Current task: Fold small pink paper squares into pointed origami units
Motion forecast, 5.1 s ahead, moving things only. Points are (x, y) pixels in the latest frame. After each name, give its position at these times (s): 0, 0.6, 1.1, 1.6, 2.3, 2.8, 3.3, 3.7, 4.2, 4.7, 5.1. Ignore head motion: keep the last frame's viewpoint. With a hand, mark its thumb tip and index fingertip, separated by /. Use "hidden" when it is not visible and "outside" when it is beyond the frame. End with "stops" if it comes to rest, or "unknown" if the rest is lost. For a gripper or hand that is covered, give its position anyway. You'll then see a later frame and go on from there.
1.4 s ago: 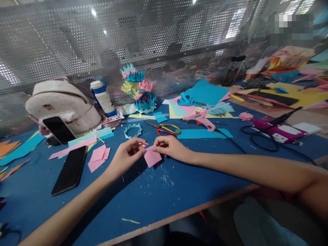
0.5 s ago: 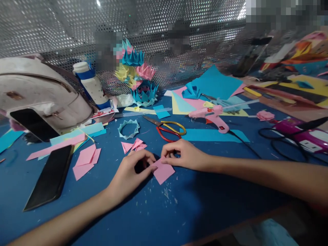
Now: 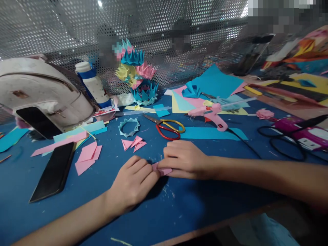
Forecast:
small pink origami paper: (162, 169) (166, 171) (162, 168) (161, 167) (161, 168) (160, 167) (161, 167) (162, 166) (169, 165) (169, 167) (164, 167)
left hand: (157, 175)/(159, 177) (158, 185)/(161, 178) (155, 190)/(158, 175) (164, 206)/(161, 173) (167, 208)/(159, 176) (161, 199)/(158, 177) (161, 199)/(158, 177) (165, 197)/(161, 173) (176, 193)/(171, 167) (179, 192)/(178, 167) (155, 192)/(161, 179)
right hand: (163, 170)/(161, 167) (170, 178)/(171, 173) (163, 161)/(168, 166) (161, 159)/(168, 163) (160, 159)/(166, 163) (161, 159)/(165, 163) (160, 160)/(169, 160) (160, 161)/(167, 159) (160, 160)/(165, 158) (165, 157)/(164, 158) (159, 162)/(164, 158)

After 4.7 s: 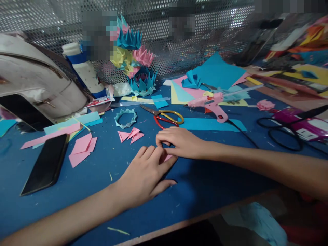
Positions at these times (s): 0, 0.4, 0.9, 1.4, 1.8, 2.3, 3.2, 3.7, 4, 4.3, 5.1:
small pink origami paper: (167, 158) (163, 158) (159, 159) (161, 168) (161, 168) (158, 165) stops
left hand: (177, 183)/(176, 158) (153, 183)/(159, 171) (141, 175)/(149, 173) (145, 174)/(161, 164) (144, 173)/(161, 166) (145, 180)/(159, 173) (146, 181)/(164, 174) (146, 183)/(165, 175) (145, 181)/(164, 174) (145, 181)/(164, 175) (140, 185)/(155, 180)
right hand: (164, 148)/(162, 150) (157, 154)/(163, 150) (161, 159)/(163, 159) (163, 163)/(163, 167) (163, 165)/(162, 166) (165, 166)/(166, 166) (156, 164)/(163, 161) stops

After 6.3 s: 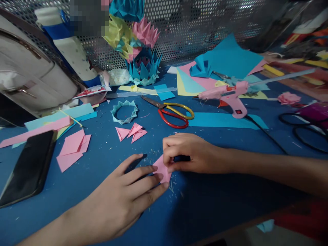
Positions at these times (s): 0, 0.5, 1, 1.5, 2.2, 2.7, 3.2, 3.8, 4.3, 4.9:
small pink origami paper: (163, 169) (162, 169) (162, 170) (162, 170) (163, 171) (163, 171) (163, 170) (165, 168) (166, 173) (171, 177)
left hand: (151, 199)/(171, 186) (151, 199)/(170, 186) (150, 200)/(171, 185) (154, 203)/(172, 187) (148, 200)/(169, 182) (152, 207)/(172, 186) (146, 203)/(173, 186) (145, 200)/(172, 188) (155, 188)/(165, 176) (167, 186)/(169, 180)
right hand: (165, 170)/(169, 167) (164, 169)/(171, 166) (163, 168)/(168, 165) (163, 167)/(167, 165) (161, 170)/(169, 166) (161, 170)/(169, 166) (164, 159)/(167, 161) (183, 170)/(179, 170) (175, 176)/(174, 170) (180, 182)/(174, 182)

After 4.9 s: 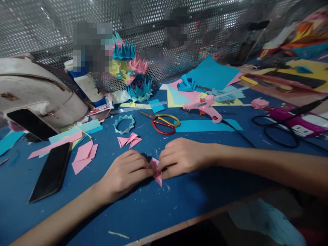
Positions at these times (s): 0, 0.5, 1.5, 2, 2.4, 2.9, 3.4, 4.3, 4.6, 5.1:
left hand: (150, 174)/(155, 174) (139, 216)/(148, 196) (138, 224)/(151, 191) (139, 226)/(151, 192) (142, 215)/(155, 189) (147, 212)/(159, 184) (153, 212)/(160, 183) (148, 203)/(160, 184) (149, 205)/(161, 184) (152, 210)/(164, 186)
right hand: (164, 175)/(162, 177) (166, 172)/(162, 178) stops

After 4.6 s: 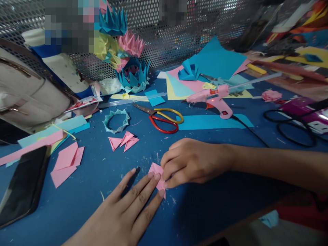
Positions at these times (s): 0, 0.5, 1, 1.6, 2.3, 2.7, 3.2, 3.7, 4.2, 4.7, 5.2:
left hand: (151, 223)/(164, 195) (155, 230)/(168, 199) (156, 232)/(168, 199) outside/(163, 190) (150, 235)/(150, 173) outside/(163, 192) outside/(163, 193) outside/(164, 195) outside/(163, 193) outside/(164, 192) outside/(163, 192)
right hand: (175, 183)/(166, 188) (174, 183)/(167, 188) (175, 183)/(168, 189) (175, 187)/(163, 190) (177, 187)/(163, 192) (172, 173)/(161, 185) (155, 174)/(149, 164) (155, 171)/(149, 168) (158, 178)/(155, 180) (161, 181)/(156, 182) (166, 174)/(156, 174)

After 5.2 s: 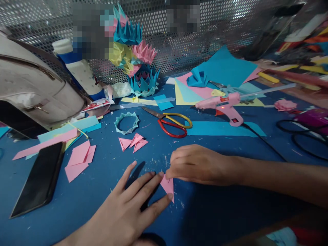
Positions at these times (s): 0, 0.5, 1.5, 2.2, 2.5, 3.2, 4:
left hand: outside/(171, 196) outside/(173, 197) (158, 221)/(171, 199) (159, 202)/(168, 195) (157, 205)/(168, 186) outside/(180, 196) outside/(181, 197)
right hand: (175, 177)/(165, 177) (181, 175)/(181, 180) (172, 185)/(171, 179) (182, 187)/(179, 185) (181, 186)/(179, 185) (179, 183)/(178, 183) (172, 179)/(174, 177)

